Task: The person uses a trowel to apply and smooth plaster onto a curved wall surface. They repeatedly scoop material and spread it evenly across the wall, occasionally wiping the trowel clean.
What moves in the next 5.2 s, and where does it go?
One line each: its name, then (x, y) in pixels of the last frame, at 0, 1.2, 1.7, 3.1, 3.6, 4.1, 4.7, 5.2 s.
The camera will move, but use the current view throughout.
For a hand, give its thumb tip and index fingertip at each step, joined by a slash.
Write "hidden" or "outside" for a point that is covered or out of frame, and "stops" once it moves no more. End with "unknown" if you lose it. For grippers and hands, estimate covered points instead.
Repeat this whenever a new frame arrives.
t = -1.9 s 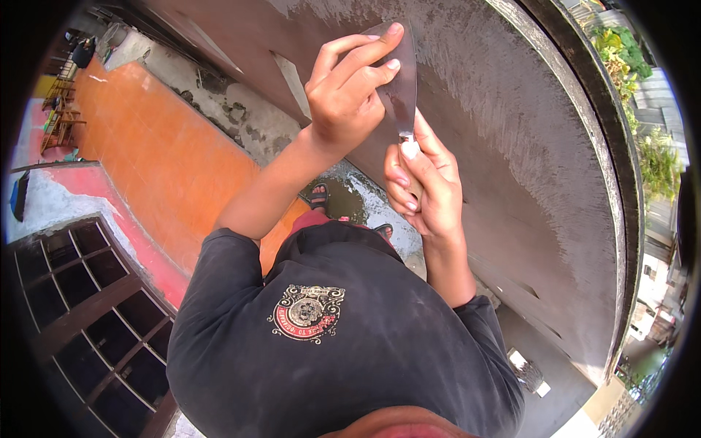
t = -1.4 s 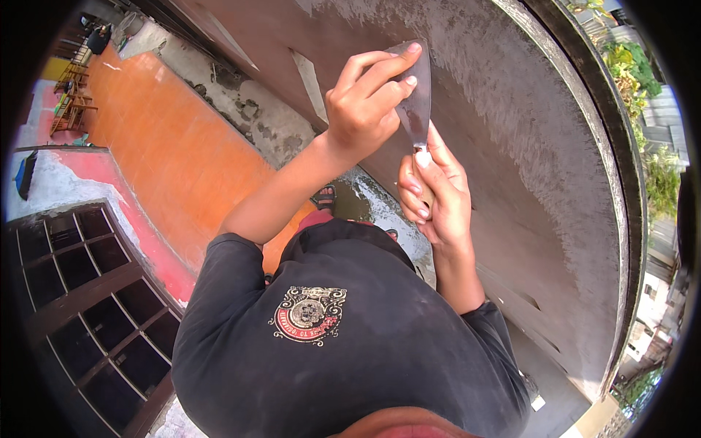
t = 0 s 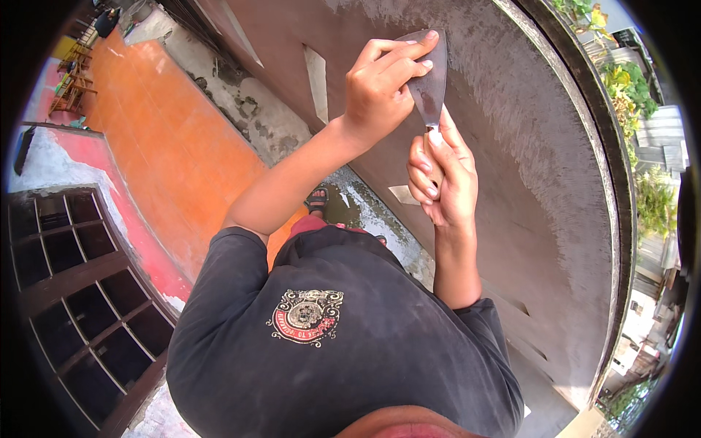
metal putty knife with wooden handle: (430, 107) (430, 111) (502, 174) (372, 222) (358, 189) (278, 123) (348, 87) (299, 66)
left hand: (411, 78)/(424, 76) (409, 75)/(434, 49) (333, 128)/(339, 124) (371, 234)/(375, 230) (346, 212)/(353, 200) (272, 108)/(294, 123) (329, 107)/(347, 104) (301, 110)/(324, 111)
right hand: (440, 142)/(434, 104) (432, 134)/(426, 99) (504, 205)/(500, 164) (378, 241)/(377, 235) (361, 212)/(360, 207) (277, 151)/(278, 147) (352, 111)/(353, 102) (303, 85)/(314, 75)

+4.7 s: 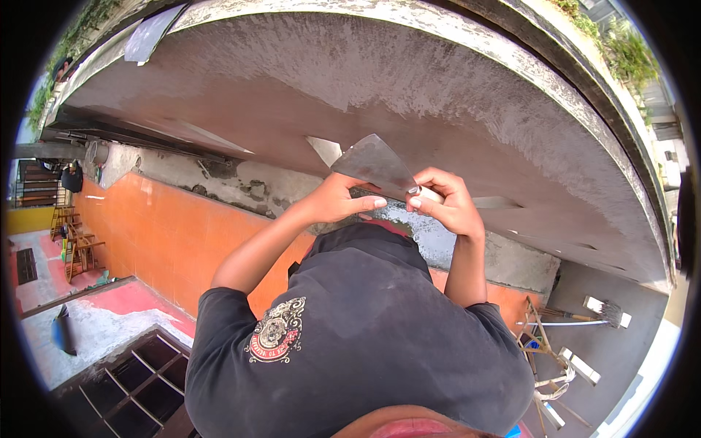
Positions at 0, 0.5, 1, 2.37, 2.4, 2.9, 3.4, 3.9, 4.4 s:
metal putty knife with wooden handle: (392, 176) (333, 177) (324, 181) (352, 164) (349, 155) (340, 152) (338, 146) (341, 149) (353, 157)
left hand: (381, 199)/(390, 183) (353, 211)/(370, 197) (323, 170)/(350, 173) (326, 111)/(343, 133) (325, 108)/(340, 130) (327, 103)/(340, 128) (325, 109)/(338, 130) (323, 108)/(334, 127) (335, 110)/(345, 130)
right hand: (411, 200)/(405, 189) (352, 197)/(354, 181) (323, 209)/(330, 197) (362, 180)/(354, 168) (360, 178)/(354, 167) (354, 178)/(352, 163) (364, 178)/(359, 167) stops

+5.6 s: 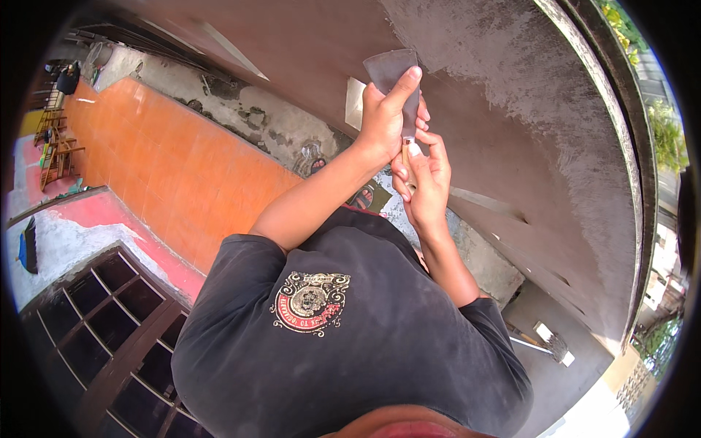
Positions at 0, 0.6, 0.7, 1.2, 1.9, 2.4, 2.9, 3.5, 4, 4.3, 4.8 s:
metal putty knife with wooden handle: (409, 118) (412, 109) (416, 122) (407, 106) (415, 127) (442, 133) (442, 143) (445, 143) (445, 137) (441, 132) (436, 141)
left hand: (414, 69)/(410, 93) (413, 65)/(413, 86) (421, 71)/(419, 92) (416, 64)/(414, 87) (416, 70)/(415, 94) (444, 84)/(442, 107) (442, 93)/(451, 126) (438, 84)/(452, 122) (429, 72)/(452, 118) stops
right hand: (412, 147)/(410, 134) (422, 147)/(417, 131) (423, 148)/(419, 134) (418, 144)/(415, 134) (416, 147)/(413, 138) (429, 170)/(441, 149) (426, 178)/(444, 162) (424, 179)/(446, 162) (427, 183)/(442, 169) stops

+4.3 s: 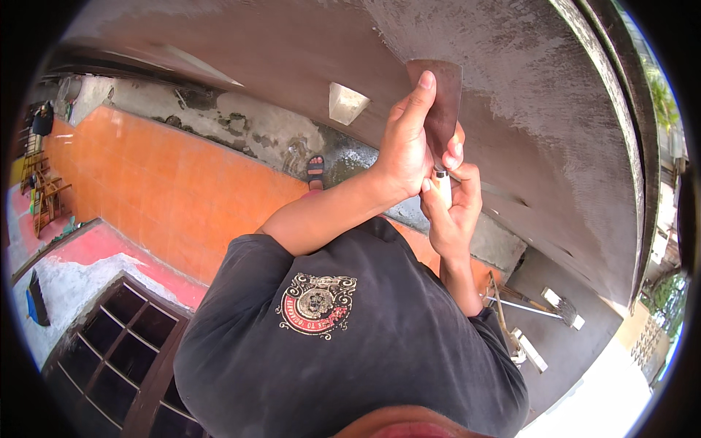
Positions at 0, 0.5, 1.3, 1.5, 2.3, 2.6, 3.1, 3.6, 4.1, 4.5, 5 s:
metal putty knife with wooden handle: (438, 140) (434, 151) (407, 106) (435, 124) (456, 246) (504, 291) (492, 247) (509, 234) (553, 250) (562, 246) (567, 248)
left hand: (423, 76)/(446, 124) (422, 78)/(445, 126) (406, 186)/(410, 200) (395, 183)/(400, 194) (442, 250)/(445, 267) (476, 283)/(476, 293) (488, 253)/(487, 267) (511, 237)/(514, 255) (551, 263)/(550, 246) (580, 237)/(578, 228) (590, 239)/(581, 232)
right hand: (426, 190)/(438, 172) (423, 195)/(438, 179) (418, 160)/(423, 134) (422, 155)/(426, 133) (434, 267)/(447, 258) (485, 292)/(496, 293) (482, 258)/(496, 262) (506, 247)/(519, 246) (542, 266)/(550, 255) (558, 253)/(554, 247) (558, 255)/(553, 253)

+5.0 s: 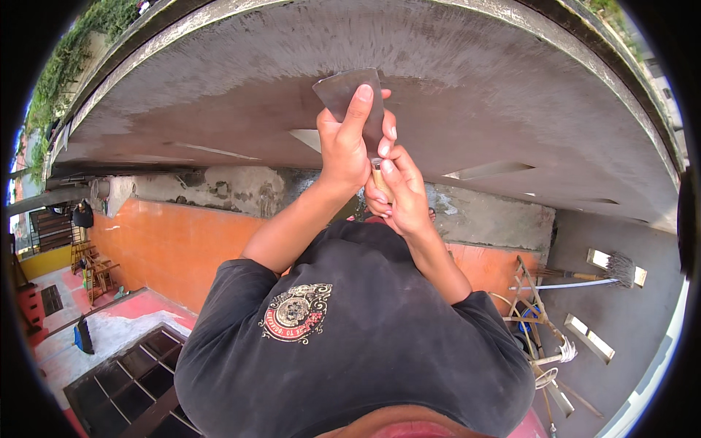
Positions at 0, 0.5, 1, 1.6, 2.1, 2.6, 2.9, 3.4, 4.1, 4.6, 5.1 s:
metal putty knife with wooden handle: (373, 137) (374, 142) (376, 144) (375, 143) (372, 144) (370, 142) (376, 146) (377, 144) (459, 132) (438, 110) (470, 145)
left hand: (363, 88)/(381, 97) (366, 94)/(380, 103) (369, 91)/(383, 101) (368, 88)/(381, 99) (365, 92)/(379, 102) (367, 85)/(376, 97) (371, 89)/(381, 100) (374, 94)/(384, 105) (395, 163)/(415, 167) (365, 165)/(382, 170) (367, 168)/(381, 170)
right hand: (387, 160)/(376, 161) (389, 165)/(378, 165) (389, 161)/(376, 159) (391, 163)/(378, 165) (387, 164)/(375, 165) (388, 161)/(376, 163) (389, 162)/(378, 167) (392, 165)/(382, 166) (470, 155)/(456, 146) (456, 132)/(440, 126) (493, 172)/(472, 151)

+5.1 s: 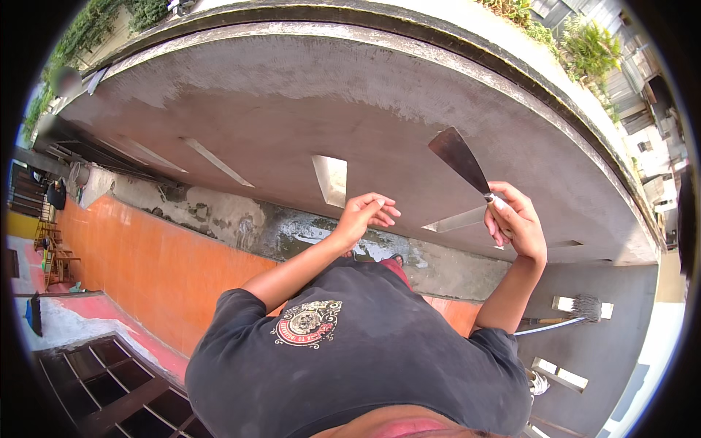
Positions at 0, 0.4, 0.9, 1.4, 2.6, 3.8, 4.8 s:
metal putty knife with wooden handle: (478, 180) (354, 202) (370, 215) (379, 212) (244, 132) (223, 136) (192, 128)
left hand: (382, 199)/(392, 204) (373, 194)/(393, 193) (365, 222)/(387, 219) (380, 233)/(379, 223) (233, 129)/(221, 115) (210, 132)/(202, 118) (184, 118)/(180, 114)
right hand: (493, 198)/(478, 185) (374, 218)/(370, 201) (384, 228)/(382, 219) (391, 225)/(384, 212) (250, 153)/(249, 137) (230, 156)/(232, 135) (195, 158)/(198, 133)

